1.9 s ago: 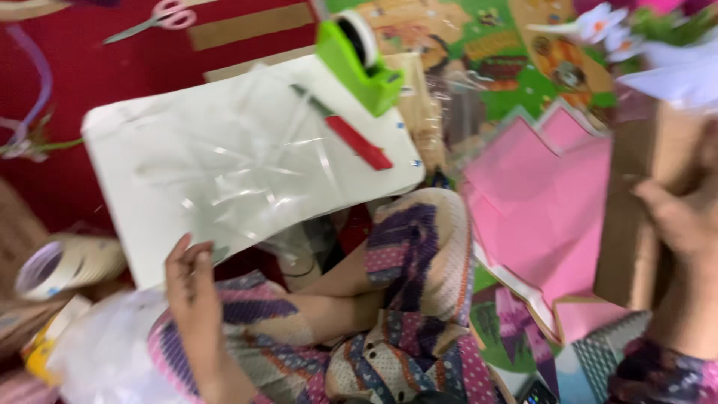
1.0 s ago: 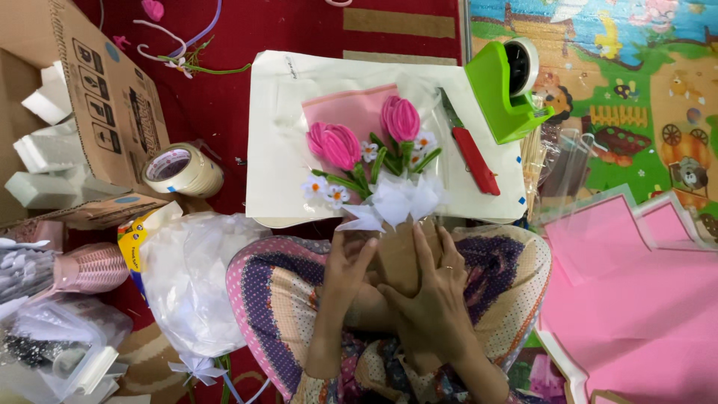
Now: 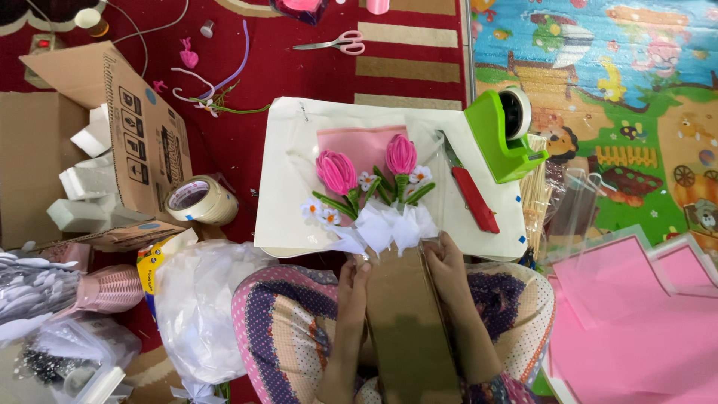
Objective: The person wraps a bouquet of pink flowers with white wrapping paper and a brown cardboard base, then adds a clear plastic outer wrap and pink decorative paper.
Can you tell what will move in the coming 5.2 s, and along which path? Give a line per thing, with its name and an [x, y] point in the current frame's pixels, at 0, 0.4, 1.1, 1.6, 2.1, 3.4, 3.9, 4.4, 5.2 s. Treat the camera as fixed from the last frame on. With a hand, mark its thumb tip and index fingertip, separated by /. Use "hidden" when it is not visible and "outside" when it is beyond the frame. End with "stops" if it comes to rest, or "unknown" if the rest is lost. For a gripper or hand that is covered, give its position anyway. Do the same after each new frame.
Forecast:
pink tulip bouquet with cardboard base: [390, 238] [392, 243] [376, 245] [396, 253] [391, 253] [376, 249] [375, 243] [371, 245] [377, 245]
clear plastic sheet with white border: [368, 185] [368, 190] [348, 194] [370, 198] [369, 195] [356, 188] stops
clear plastic sheet with white border: [384, 180] [383, 185] [365, 188] [382, 194] [379, 192] [370, 187] [494, 180] [615, 296] [557, 302]
left hand: [368, 270]/[364, 262] [369, 274]/[365, 267] [351, 283]/[343, 276] [370, 289]/[352, 275] [342, 265]/[350, 258] [368, 294]/[331, 268] [371, 292]/[340, 268] stops
right hand: [423, 251]/[427, 247] [426, 258]/[420, 247] [411, 261]/[408, 251] [437, 272]/[425, 262] [417, 292]/[426, 262] [421, 253]/[424, 243] [505, 259]/[511, 253] [617, 349]/[615, 345] [486, 293]/[485, 275]

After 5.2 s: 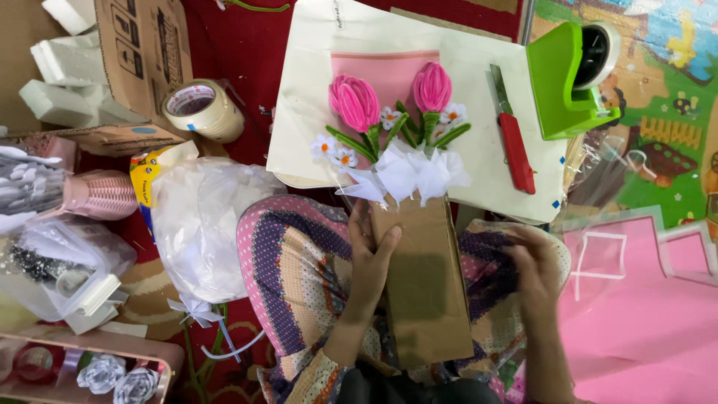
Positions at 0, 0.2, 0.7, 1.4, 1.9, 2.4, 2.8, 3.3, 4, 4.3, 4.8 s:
left hand: [395, 236]/[364, 205] [396, 237]/[360, 206] [396, 238]/[354, 214] [395, 237]/[357, 224] [394, 237]/[363, 222] [390, 235]/[370, 220] [369, 219]/[367, 219] [365, 218]/[352, 209] [366, 216]/[363, 217] [365, 216]/[356, 219] [370, 218]/[362, 222]
right hand: [518, 255]/[517, 237] [459, 234]/[444, 208] [435, 221]/[422, 198] [428, 225]/[419, 210] [431, 224]/[420, 215] [430, 225]/[419, 220] [428, 223]/[420, 220] [429, 225]/[421, 217] [435, 233]/[426, 212] stops

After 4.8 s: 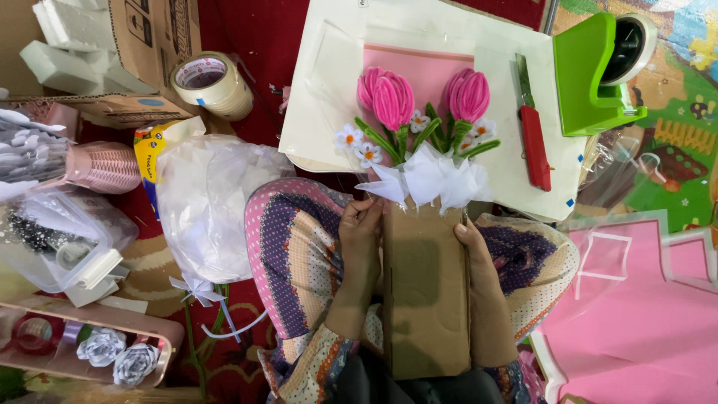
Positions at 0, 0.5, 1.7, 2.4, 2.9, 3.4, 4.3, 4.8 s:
strip of clear tape: hidden hidden hidden hidden hidden hidden [639, 96] [667, 142]
left hand: [383, 208]/[374, 212] [380, 212]/[375, 210] [411, 229]/[382, 209] [415, 232]/[384, 213] [410, 229]/[382, 214] [408, 229]/[381, 211] [408, 231]/[389, 218] [406, 230]/[388, 217]
right hand: [454, 230]/[445, 204] [453, 231]/[442, 205] [446, 226]/[435, 214] [447, 229]/[435, 213] [444, 227]/[433, 216] [444, 229]/[433, 216] [637, 94]/[643, 81] [691, 141]/[693, 127]

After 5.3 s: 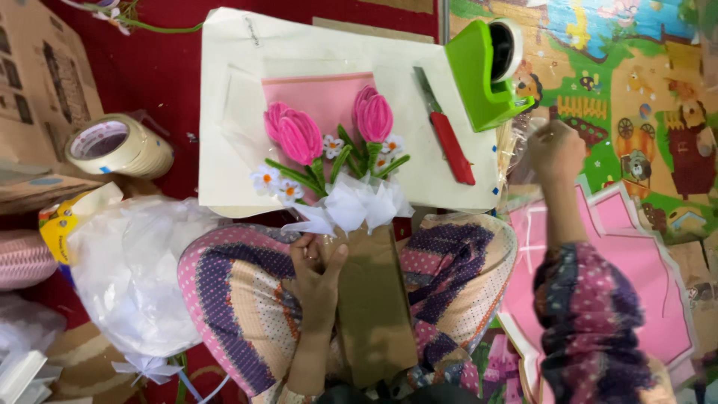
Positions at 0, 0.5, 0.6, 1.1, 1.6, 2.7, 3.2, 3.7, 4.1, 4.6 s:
pink tulip bouquet with cardboard base: [353, 217] [349, 218] [351, 216] [351, 212] [354, 211] [350, 211] [347, 212] [336, 214] [340, 220] [341, 219]
clear plastic sheet with white border: [309, 146] [302, 145] [301, 145] [297, 144] [299, 143] [297, 145] [292, 147] [284, 151] [289, 148] [295, 144]
strip of clear tape: [522, 137] [342, 270] [288, 275] hidden hidden hidden hidden hidden hidden hidden
right hand: [529, 142]/[529, 143] [357, 276]/[354, 273] [302, 290]/[300, 289] [316, 244]/[317, 248] [317, 239]/[316, 249] [316, 261]/[302, 248] [326, 254]/[323, 241] [332, 251]/[340, 231] [367, 239]/[392, 234] [359, 247]/[361, 236]

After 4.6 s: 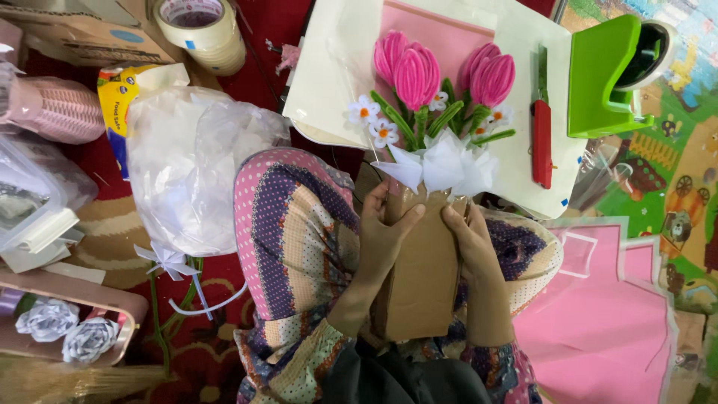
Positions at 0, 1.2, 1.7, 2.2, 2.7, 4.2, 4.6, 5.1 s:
pink tulip bouquet with cardboard base: [433, 177] [437, 180] [440, 183] [453, 191] [566, 213] [555, 222] [510, 218] [486, 225]
clear plastic sheet with white border: [417, 84] [424, 86] [428, 90] [409, 58] outside [704, 216] [650, 201] [604, 245]
left hand: [427, 216]/[392, 190] [433, 219]/[411, 184] [430, 221]/[410, 181] [467, 239]/[430, 188] [548, 302]/[551, 253] [505, 239]/[494, 226] [480, 235]/[453, 212] [437, 244]/[397, 233]
right hand: [446, 211]/[445, 202] [445, 210]/[446, 207] [448, 216]/[449, 210] [464, 245]/[475, 230] [541, 290]/[530, 234] [537, 259]/[542, 227] [507, 263]/[509, 236] outside/[617, 210]

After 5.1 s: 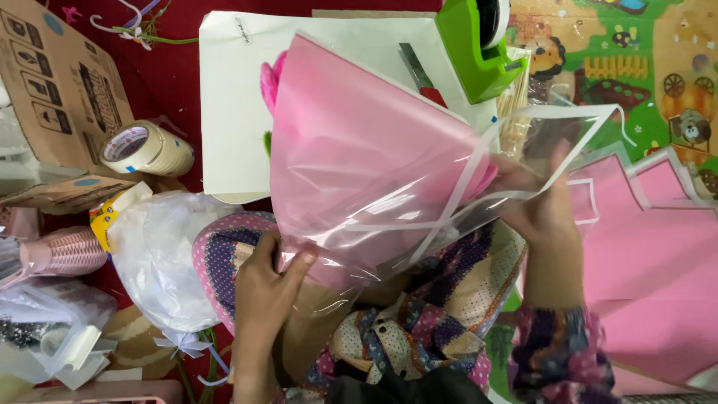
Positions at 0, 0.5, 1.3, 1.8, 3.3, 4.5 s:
pink tulip bouquet with cardboard base: [348, 230] [366, 228] [364, 217] [369, 212] [380, 192] [367, 202]
clear plastic sheet with white border: [460, 208] [460, 209] [447, 190] [438, 183] [472, 161] [448, 146]
left hand: [313, 261]/[299, 261] [334, 257]/[326, 258] [325, 241]/[319, 234] [337, 236]/[334, 236] [333, 229]/[330, 223] [328, 226]/[323, 216]
right hand: [557, 152]/[469, 170] [484, 104]/[448, 92] [488, 95]/[475, 84] [434, 151]/[404, 152] [340, 221]/[336, 220] [519, 58]/[524, 41]

